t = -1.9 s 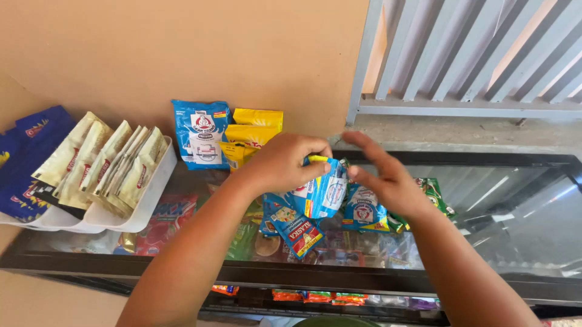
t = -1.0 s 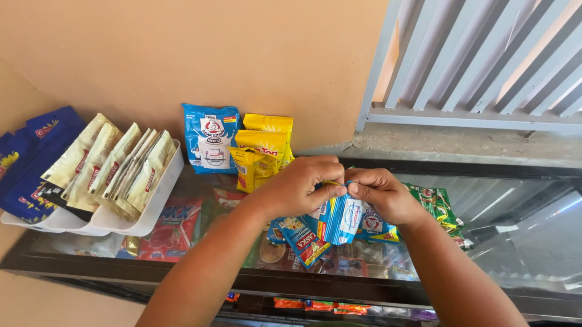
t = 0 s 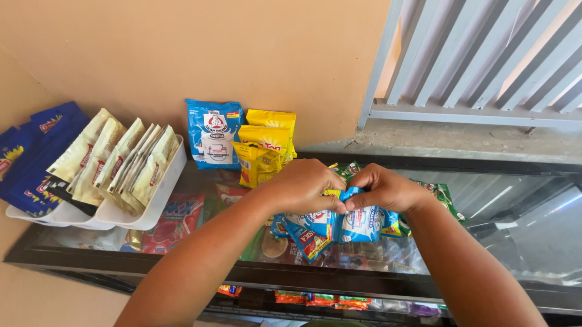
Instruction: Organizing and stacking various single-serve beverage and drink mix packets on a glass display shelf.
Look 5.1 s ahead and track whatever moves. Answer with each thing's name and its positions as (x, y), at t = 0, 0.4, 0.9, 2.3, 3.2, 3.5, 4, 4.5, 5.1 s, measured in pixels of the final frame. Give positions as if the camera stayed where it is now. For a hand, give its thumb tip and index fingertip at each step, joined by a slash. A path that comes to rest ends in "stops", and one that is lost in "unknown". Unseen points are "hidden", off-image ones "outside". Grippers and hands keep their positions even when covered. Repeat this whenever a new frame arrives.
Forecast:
blue Bear Brand milk sachet: (361, 223) (366, 224) (362, 222) (367, 216) (345, 199) stops
blue Bear Brand milk sachet: (318, 216) (319, 224) (322, 219) (321, 204) (322, 179) (347, 143) (325, 147) (353, 202) (344, 208)
blue Bear Brand milk sachet: hidden hidden hidden hidden (304, 201) (311, 165) (301, 167) (310, 197) (304, 204)
left hand: (342, 215)/(341, 199) (334, 235)/(324, 211) (339, 223)/(333, 204) (334, 206)/(327, 185) (326, 158)/(318, 155) (327, 176)/(324, 151) (334, 114)/(334, 118) (340, 167)/(331, 163) (326, 196)/(323, 183)
right hand: (350, 208)/(352, 210) (351, 221)/(348, 217) (348, 213)/(349, 213) (351, 207)/(347, 204) (343, 185)/(320, 155) (372, 134)/(366, 129) (386, 135)/(392, 109) (345, 165)/(342, 177) (339, 175)/(335, 184)

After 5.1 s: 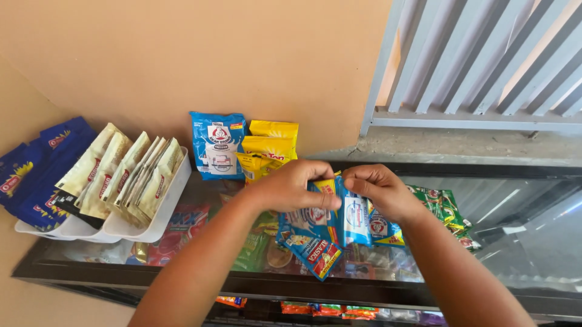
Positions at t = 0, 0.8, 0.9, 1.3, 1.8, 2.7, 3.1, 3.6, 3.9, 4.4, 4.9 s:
blue Bear Brand milk sachet: (355, 218) (358, 225) (358, 224) (367, 230) (367, 229) (369, 232) (365, 229) (361, 221) (380, 197) (350, 182) (350, 182)
blue Bear Brand milk sachet: (314, 213) (323, 216) (324, 214) (315, 225) (323, 227) (306, 233) (314, 235) (308, 228) (292, 205) (320, 192) (350, 169)
blue Bear Brand milk sachet: hidden hidden hidden hidden hidden hidden hidden hidden (276, 221) (285, 225) (308, 201)
left hand: (337, 206)/(333, 193) (342, 213)/(333, 202) (343, 207)/(334, 195) (332, 233)/(322, 210) (338, 232)/(342, 214) (331, 249)/(318, 227) (332, 235)/(328, 222) (327, 239)/(322, 216) (304, 211)/(300, 198) (332, 171)/(318, 159) (312, 180)/(311, 181)
right hand: (348, 184)/(344, 193) (351, 212)/(351, 212) (352, 208)/(350, 208) (352, 225)/(352, 221) (350, 230)/(347, 226) (351, 243)/(346, 233) (347, 233)/(344, 229) (345, 226)/(341, 222) (363, 196)/(365, 192) (349, 156)/(335, 142) (371, 160)/(362, 155)

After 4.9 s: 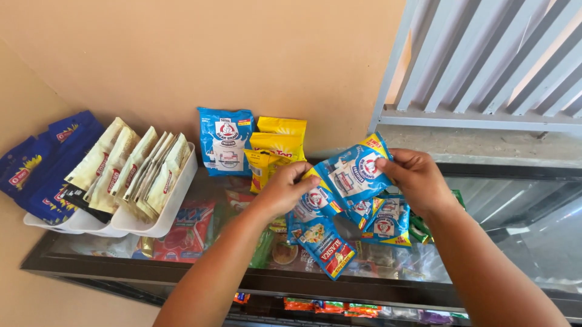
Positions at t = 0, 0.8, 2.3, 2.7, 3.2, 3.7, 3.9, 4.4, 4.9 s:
blue Bear Brand milk sachet: (357, 171) (357, 230) (372, 239) (372, 245) (376, 251) (377, 246) (379, 246) (373, 240) (324, 175)
blue Bear Brand milk sachet: (314, 202) (319, 229) (323, 240) (328, 245) (315, 248) (329, 245) (331, 247) (326, 236) (332, 203)
left hand: (319, 181)/(317, 182) (346, 206)/(341, 200) (339, 236)/(334, 219) (344, 241)/(335, 228) (337, 257)/(327, 236) (345, 245)/(339, 229) (345, 245)/(342, 228) (343, 236)/(326, 221) (318, 184)/(325, 180)
right hand: (379, 162)/(370, 158) (352, 211)/(363, 217) (350, 234)/(349, 230) (355, 235)/(354, 235) (355, 255)/(352, 247) (355, 243)/(351, 238) (357, 243)/(356, 239) (354, 233)/(351, 229) (351, 182)/(349, 178)

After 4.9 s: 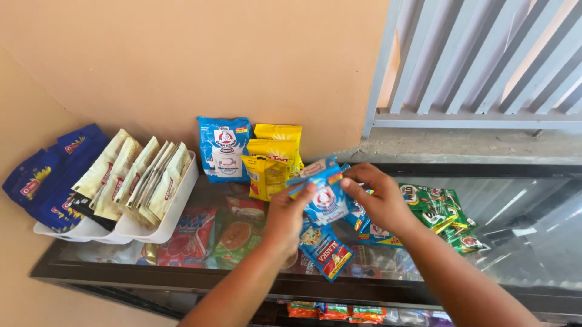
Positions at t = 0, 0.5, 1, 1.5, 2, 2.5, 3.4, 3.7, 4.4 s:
blue Bear Brand milk sachet: (318, 177) (369, 211) (386, 220) (390, 235) (378, 233) (383, 232) (372, 194) (348, 191) (353, 183)
blue Bear Brand milk sachet: (327, 204) (339, 201) (351, 215) (345, 229) (345, 219) (338, 220) (326, 205) (324, 215) (315, 215)
left hand: (313, 187)/(320, 183) (337, 184)/(317, 187) (361, 198)/(356, 192) (359, 227)/(354, 208) (356, 219)/(346, 210) (356, 222)/(344, 205) (323, 188)/(318, 168) (323, 218)/(325, 202) (261, 181)/(234, 168)
right hand: (345, 184)/(343, 180) (357, 182)/(354, 188) (366, 193)/(365, 197) (369, 228)/(361, 219) (363, 221)/(356, 214) (363, 215)/(356, 210) (359, 175)/(357, 172) (345, 206)/(341, 187) (307, 203)/(310, 181)

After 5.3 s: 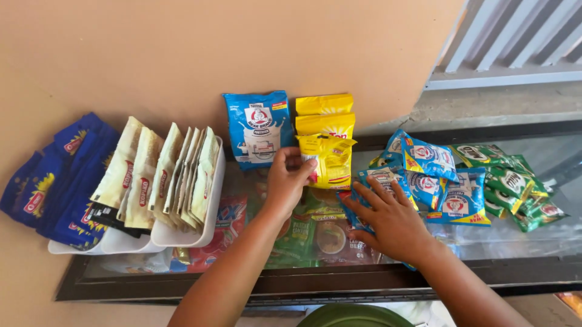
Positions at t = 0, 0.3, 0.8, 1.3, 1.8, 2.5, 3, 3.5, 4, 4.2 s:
blue Bear Brand milk sachet: (387, 183) (396, 185) (423, 178) (461, 172) (510, 171) (532, 191) stops
blue and red Alaska sachet strip: (359, 213) (360, 202) (390, 195) (421, 195) (467, 203) (509, 222) stops
green Milo sachet: hidden hidden (382, 156) (382, 156) (382, 156) (447, 155) (536, 135) (515, 156) (512, 180) (513, 159)
green Milo sachet: hidden hidden hidden (427, 151) (427, 151) (441, 150) (451, 150) (446, 151) (509, 174) (535, 128)
left hand: (314, 161)/(303, 155) (318, 164)/(291, 137) (381, 216)/(382, 199) (408, 225)/(415, 195) (458, 214)/(454, 186) (475, 155)/(470, 137) (462, 159)/(436, 153) (441, 144)/(435, 130) (519, 151)/(509, 134) (487, 173)/(477, 161)
right hand: (351, 235)/(344, 198) (362, 234)/(349, 197) (391, 228)/(380, 198) (432, 226)/(421, 198) (485, 235)/(469, 201) (528, 181)/(537, 129) (576, 153)/(573, 138) (560, 150)/(541, 144) (536, 189)/(516, 154) (525, 170)/(516, 150)

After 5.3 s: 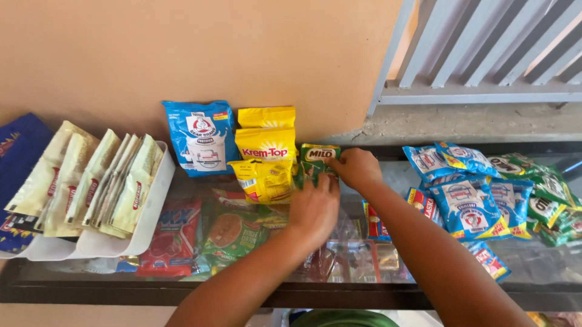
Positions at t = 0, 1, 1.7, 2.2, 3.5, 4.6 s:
blue Bear Brand milk sachet: (468, 211) (468, 211) (468, 211) (468, 211) (468, 211) (458, 199)
green Milo sachet: (319, 164) (302, 154) (302, 154) (302, 154) (302, 154) hidden
green Milo sachet: (319, 156) (337, 147) (337, 147) (337, 147) hidden hidden
green Milo sachet: (553, 186) (551, 181) outside (572, 158) (332, 161) (310, 151)
green Milo sachet: (511, 165) (524, 161) (562, 142) (461, 173) (321, 143) (310, 140)
left hand: (328, 198)/(328, 182) (517, 187)/(511, 162) (534, 142)/(540, 134) (435, 164)/(447, 170) (331, 185)/(319, 162) (454, 208)/(452, 190)
right hand: (326, 162)/(342, 169) (544, 188)/(555, 184) outside outside (344, 157)/(344, 145) (489, 175)/(492, 167)

